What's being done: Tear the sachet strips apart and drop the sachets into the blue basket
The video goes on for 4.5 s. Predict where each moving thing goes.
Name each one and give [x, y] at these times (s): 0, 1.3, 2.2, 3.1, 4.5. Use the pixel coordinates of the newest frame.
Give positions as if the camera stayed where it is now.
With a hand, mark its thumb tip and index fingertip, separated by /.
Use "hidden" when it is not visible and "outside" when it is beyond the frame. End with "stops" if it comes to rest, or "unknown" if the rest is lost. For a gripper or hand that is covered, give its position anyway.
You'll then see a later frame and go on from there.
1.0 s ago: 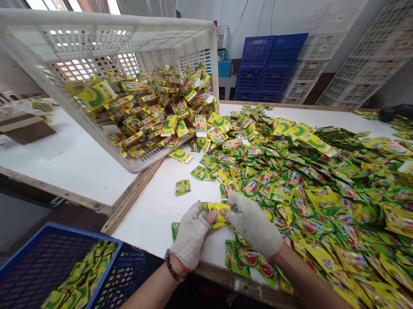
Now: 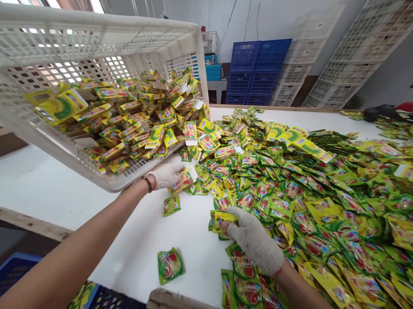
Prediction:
yellow sachet: [223, 222] [220, 238] [216, 241] hidden hidden
small yellow carton: [183, 179] [202, 244] [211, 260] [206, 283] hidden
left hand: [181, 175]/[182, 173] [193, 248]/[198, 234] [218, 262]/[213, 244] [201, 258]/[198, 238] unknown
right hand: [223, 222]/[219, 217] [222, 235]/[221, 238] [212, 269]/[217, 267] [214, 253]/[210, 242] [214, 196]/[217, 191]

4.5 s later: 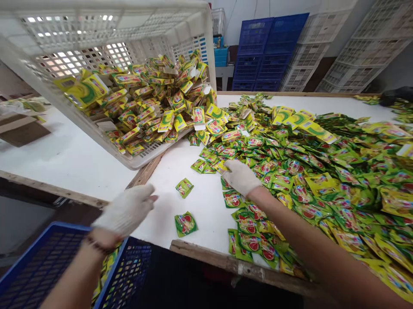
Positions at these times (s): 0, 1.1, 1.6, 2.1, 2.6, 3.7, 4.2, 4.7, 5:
small green sachet: [185, 187] [209, 199] hidden hidden hidden hidden hidden hidden hidden
yellow sachet: [221, 167] [217, 202] [223, 197] [222, 194] [225, 189] [223, 196] [225, 197] hidden hidden
small yellow carton: hidden hidden hidden [167, 135] [201, 193] [213, 201] [215, 200] [218, 201] [218, 204]
right hand: [222, 172]/[224, 169] [222, 195]/[225, 202] [219, 195]/[218, 196] [222, 192]/[219, 193] [224, 184]/[219, 184] [223, 194]/[221, 193] [227, 197]/[222, 191] [226, 206]/[226, 209] [221, 214]/[221, 215]

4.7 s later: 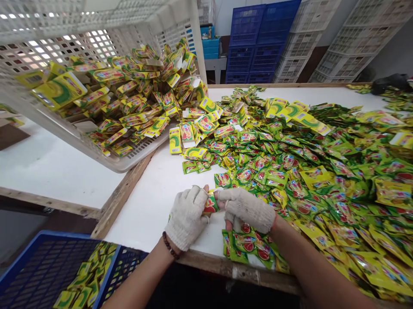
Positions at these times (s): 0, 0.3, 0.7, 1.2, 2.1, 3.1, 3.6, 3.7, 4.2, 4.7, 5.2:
small yellow carton: [210, 203] [210, 205] [202, 203] [206, 222] [208, 234] hidden hidden hidden hidden hidden hidden
green sachet bunch: hidden hidden hidden [223, 181] [223, 181] [220, 182] [221, 184] [223, 189] [232, 172] [221, 180] [224, 186]
left hand: [204, 209]/[208, 187] [212, 213]/[207, 187] [207, 195]/[201, 202] [198, 213]/[194, 204] [202, 212]/[200, 214] unknown
right hand: [218, 209]/[218, 211] [212, 217]/[213, 217] [219, 189]/[222, 183] [211, 209]/[211, 203] [210, 212]/[210, 214] [224, 186]/[221, 188] [223, 188]/[224, 180] [226, 190]/[228, 185] [235, 172]/[239, 176] [221, 179]/[226, 177] [227, 181]/[229, 183]

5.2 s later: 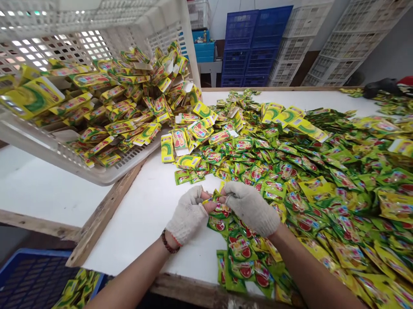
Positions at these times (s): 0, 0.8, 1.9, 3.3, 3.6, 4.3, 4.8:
green sachet bunch: [218, 203] [222, 192] [212, 206] hidden hidden hidden hidden
small yellow carton: [188, 161] [189, 164] [198, 213] [198, 257] [198, 254] [203, 265] [205, 266]
left hand: [217, 203]/[208, 199] [188, 160]/[183, 151] [196, 219]/[195, 206] [189, 236]/[188, 240] [190, 237]/[187, 223] [193, 248]/[194, 249] [203, 250]/[206, 248]
right hand: [222, 196]/[224, 198] [224, 188]/[220, 180] [213, 203]/[212, 202] [204, 234]/[205, 234] [204, 233]/[199, 225] [219, 246]/[215, 250] [234, 260]/[224, 256]

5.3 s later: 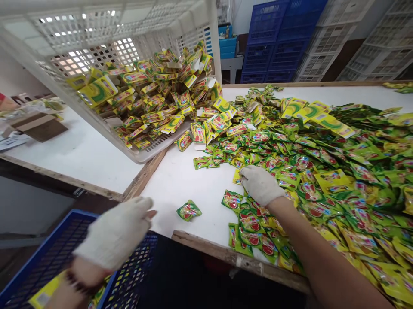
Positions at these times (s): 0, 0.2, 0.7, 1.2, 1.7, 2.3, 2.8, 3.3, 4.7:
green watermelon sachet: [189, 210] [196, 210] [207, 184] [208, 181] [205, 181] hidden hidden hidden hidden
yellow sachet: [237, 177] [237, 177] [237, 177] [224, 178] [213, 182] [228, 171] [225, 171] [222, 174] hidden
small yellow carton: [184, 141] [184, 141] [184, 141] [184, 141] [184, 141] [183, 139] [187, 166] [202, 188] [212, 200]
left hand: [154, 215]/[159, 217] [195, 212]/[198, 202] [212, 184]/[207, 184] [210, 180]/[211, 177] [216, 183]/[214, 180] [180, 143]/[175, 138] [190, 184]/[183, 164] [206, 195]/[201, 185] [215, 193]/[209, 193]
right hand: [242, 177]/[241, 178] [241, 177]/[241, 174] [237, 177]/[235, 172] [232, 172]/[233, 175] [219, 177]/[221, 170] [231, 172]/[228, 172] [225, 170]/[228, 175] [222, 172]/[224, 175] [220, 187]/[217, 187]

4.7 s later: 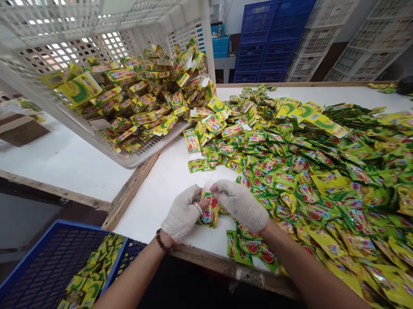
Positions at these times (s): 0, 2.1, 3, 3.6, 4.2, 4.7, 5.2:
green watermelon sachet: [226, 206] [226, 206] [225, 202] [214, 207] hidden hidden hidden
yellow sachet: hidden hidden [248, 209] [226, 213] [235, 189] [240, 182] [236, 181]
small yellow carton: [192, 141] [192, 141] [192, 141] [192, 141] [192, 133] [200, 170] [207, 186]
left hand: [212, 201]/[206, 200] [175, 206]/[179, 206] [225, 200]/[227, 193] [217, 198]/[220, 195] [201, 146]/[192, 141] [192, 163]/[175, 149] [195, 194]/[203, 182]
right hand: [217, 193]/[214, 193] [257, 182]/[258, 188] [258, 204]/[261, 211] [232, 202]/[227, 197] [235, 186]/[232, 187] [240, 178]/[236, 177] [238, 177]/[235, 176]

